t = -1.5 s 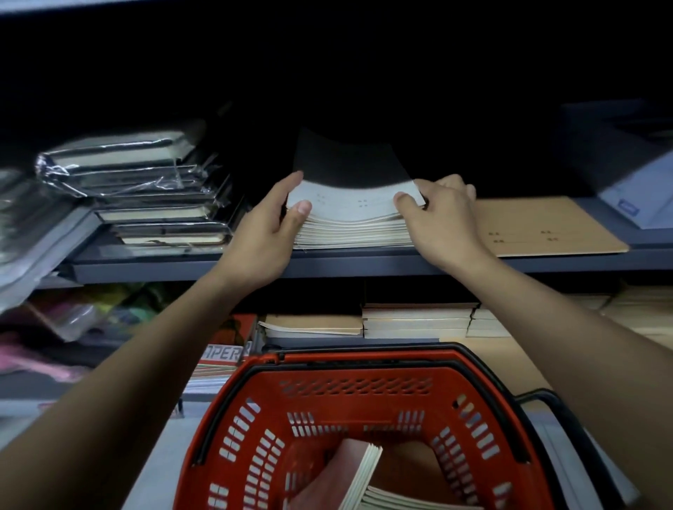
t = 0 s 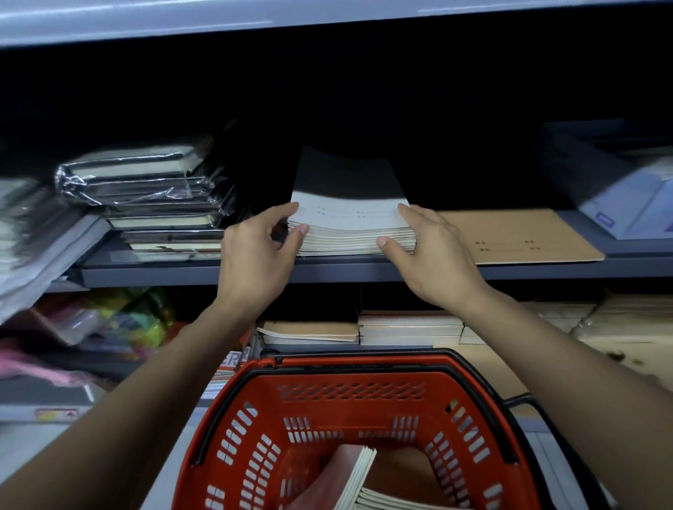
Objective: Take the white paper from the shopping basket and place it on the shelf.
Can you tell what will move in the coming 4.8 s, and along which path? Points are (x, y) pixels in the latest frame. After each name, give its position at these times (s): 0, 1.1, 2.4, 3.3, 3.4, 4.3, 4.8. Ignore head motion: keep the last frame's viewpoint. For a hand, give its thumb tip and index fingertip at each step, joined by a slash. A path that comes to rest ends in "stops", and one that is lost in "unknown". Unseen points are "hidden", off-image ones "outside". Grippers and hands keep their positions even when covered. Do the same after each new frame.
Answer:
white paper notebooks: (334, 482) (334, 482) (327, 494) (331, 468) (329, 460) (344, 454) (326, 457)
left hand: (304, 222)/(291, 199) (304, 376)/(313, 356) outside (295, 505)/(298, 483) (295, 500)/(305, 477) outside/(310, 488) outside
right hand: (384, 237)/(405, 209) (393, 350)/(390, 323) (353, 446)/(374, 467) (372, 423)/(380, 440) (384, 433)/(385, 446) (417, 449)/(401, 446) (432, 472)/(390, 442)

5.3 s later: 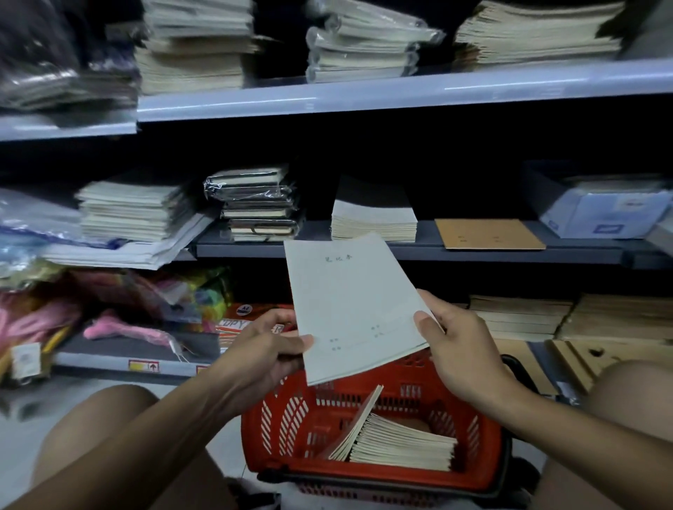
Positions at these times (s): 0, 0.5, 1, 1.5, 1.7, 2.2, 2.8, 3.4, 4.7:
white paper notebooks: (352, 303) (373, 244) (377, 195) (374, 177) (377, 182) (373, 200) stops
left hand: (310, 343)/(312, 327) (325, 271)/(329, 256) (339, 231)/(338, 206) (336, 198)/(340, 180) (339, 186)/(343, 180) (352, 211)/(343, 195) (354, 217)/(340, 197) (350, 216)/(339, 200) (341, 269)/(343, 256)
right hand: (420, 314)/(394, 286) (434, 262)/(416, 236) (426, 215)/(411, 196) (410, 188)/(417, 173) (410, 187)/(407, 182) (403, 202)/(402, 205) (393, 220)/(407, 206) (392, 219)/(407, 206) (402, 262)/(404, 235)

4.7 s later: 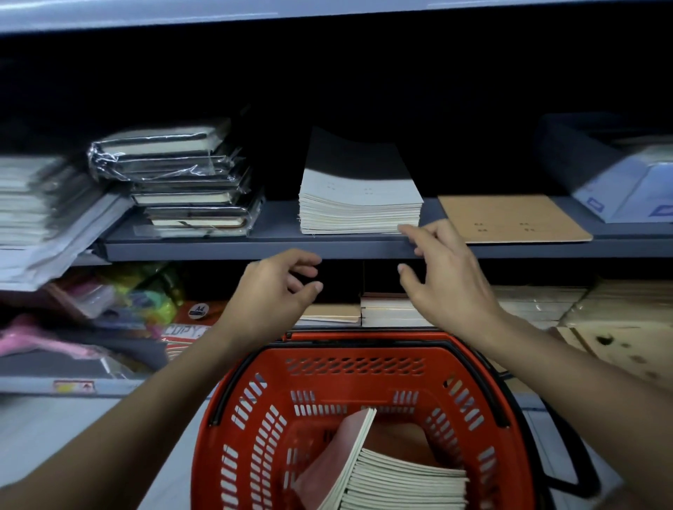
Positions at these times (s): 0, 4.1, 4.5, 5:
white paper notebooks: (334, 461) (358, 419) (374, 424) (402, 410)
left hand: (317, 280)/(319, 259) (324, 436)/(337, 418) (331, 442)/(326, 398) (327, 433)/(308, 362)
right hand: (403, 266)/(405, 226) (413, 408)/(400, 414) (455, 419)/(433, 396) (534, 435)/(545, 405)

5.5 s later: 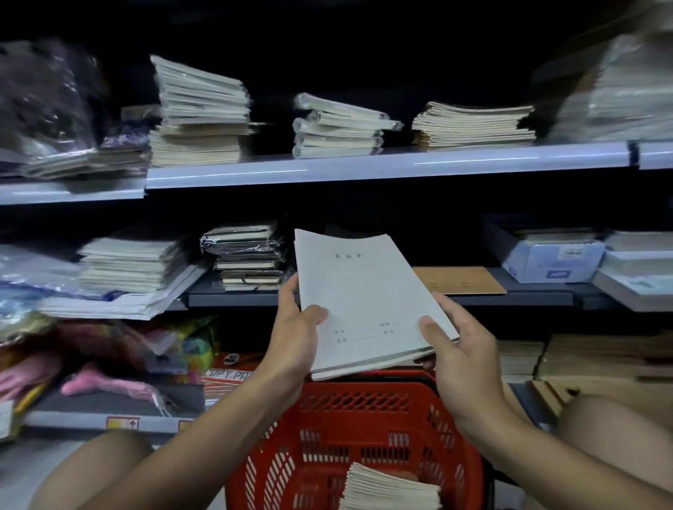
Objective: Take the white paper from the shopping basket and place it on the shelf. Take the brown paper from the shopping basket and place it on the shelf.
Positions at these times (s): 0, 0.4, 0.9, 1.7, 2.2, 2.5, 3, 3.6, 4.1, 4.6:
white paper notebooks: (363, 302) (360, 265) (356, 248) (345, 235) (348, 246) stops
left hand: (320, 310)/(307, 271) (320, 272)/(310, 239) (324, 253)/(331, 252) (316, 234)/(317, 236) (324, 241)/(323, 245) (334, 261)/(324, 246) (333, 257)/(313, 240) (320, 279)/(307, 252) (320, 337)/(325, 317) (340, 397)/(343, 400)
right hand: (427, 320)/(422, 292) (412, 304)/(404, 290) (392, 270)/(390, 256) (367, 238)/(378, 244) (373, 252)/(384, 242) (363, 265)/(376, 250) (362, 266)/(376, 253) (367, 274)/(386, 249) (388, 302)/(399, 270) (416, 371)/(414, 350)

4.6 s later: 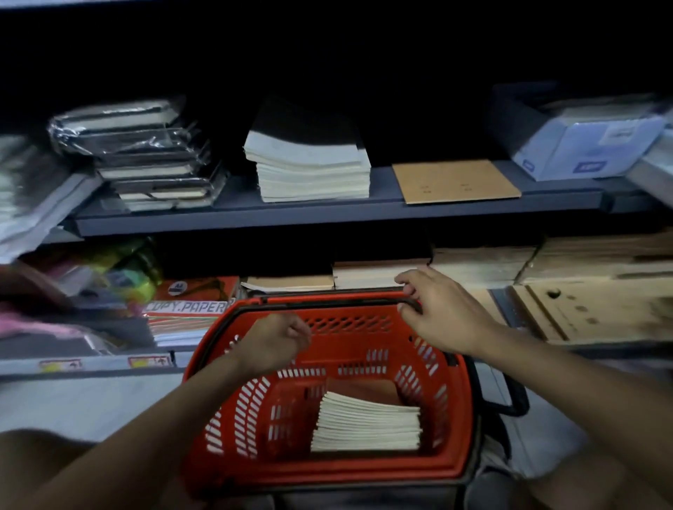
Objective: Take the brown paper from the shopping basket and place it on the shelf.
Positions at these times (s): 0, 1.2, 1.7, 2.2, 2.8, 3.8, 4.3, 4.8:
brown paper notebooks: (363, 391) (362, 392) (361, 391) (368, 381) (378, 363) (501, 250) (494, 178) (473, 137)
left hand: (305, 338)/(309, 342) (332, 386)/(321, 393) (327, 385)/(327, 386) (317, 379)/(325, 381) (321, 354)/(337, 361) (406, 283)/(444, 282) (425, 216)/(429, 200) (419, 160)/(421, 124)

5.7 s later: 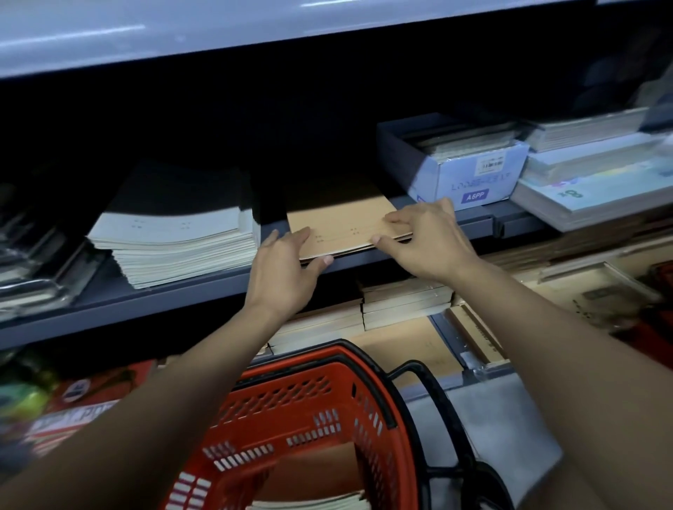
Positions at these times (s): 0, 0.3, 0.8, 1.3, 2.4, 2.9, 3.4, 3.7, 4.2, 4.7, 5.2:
brown paper notebooks: (310, 473) (310, 473) (310, 473) (310, 473) (310, 473) (310, 473) (310, 473) (305, 477) (300, 479) (296, 480) (290, 472)
left hand: (330, 253)/(302, 224) (328, 249)/(303, 226) (322, 241)/(307, 225) (316, 244)/(304, 230) (251, 367)/(259, 352) (240, 421)/(250, 414) (252, 476)/(259, 480) (269, 485)/(249, 493) (251, 502)/(247, 495) (255, 508)/(248, 492) outside/(268, 491)
right hand: (377, 234)/(390, 214) (376, 239)/(392, 210) (374, 235)/(390, 209) (375, 233)/(391, 211) (353, 347)/(359, 318) (328, 420)/(335, 398) (339, 476)/(344, 471) (336, 483)/(348, 482) (333, 488)/(341, 479) (333, 485)/(341, 476) (341, 485)/(346, 492)

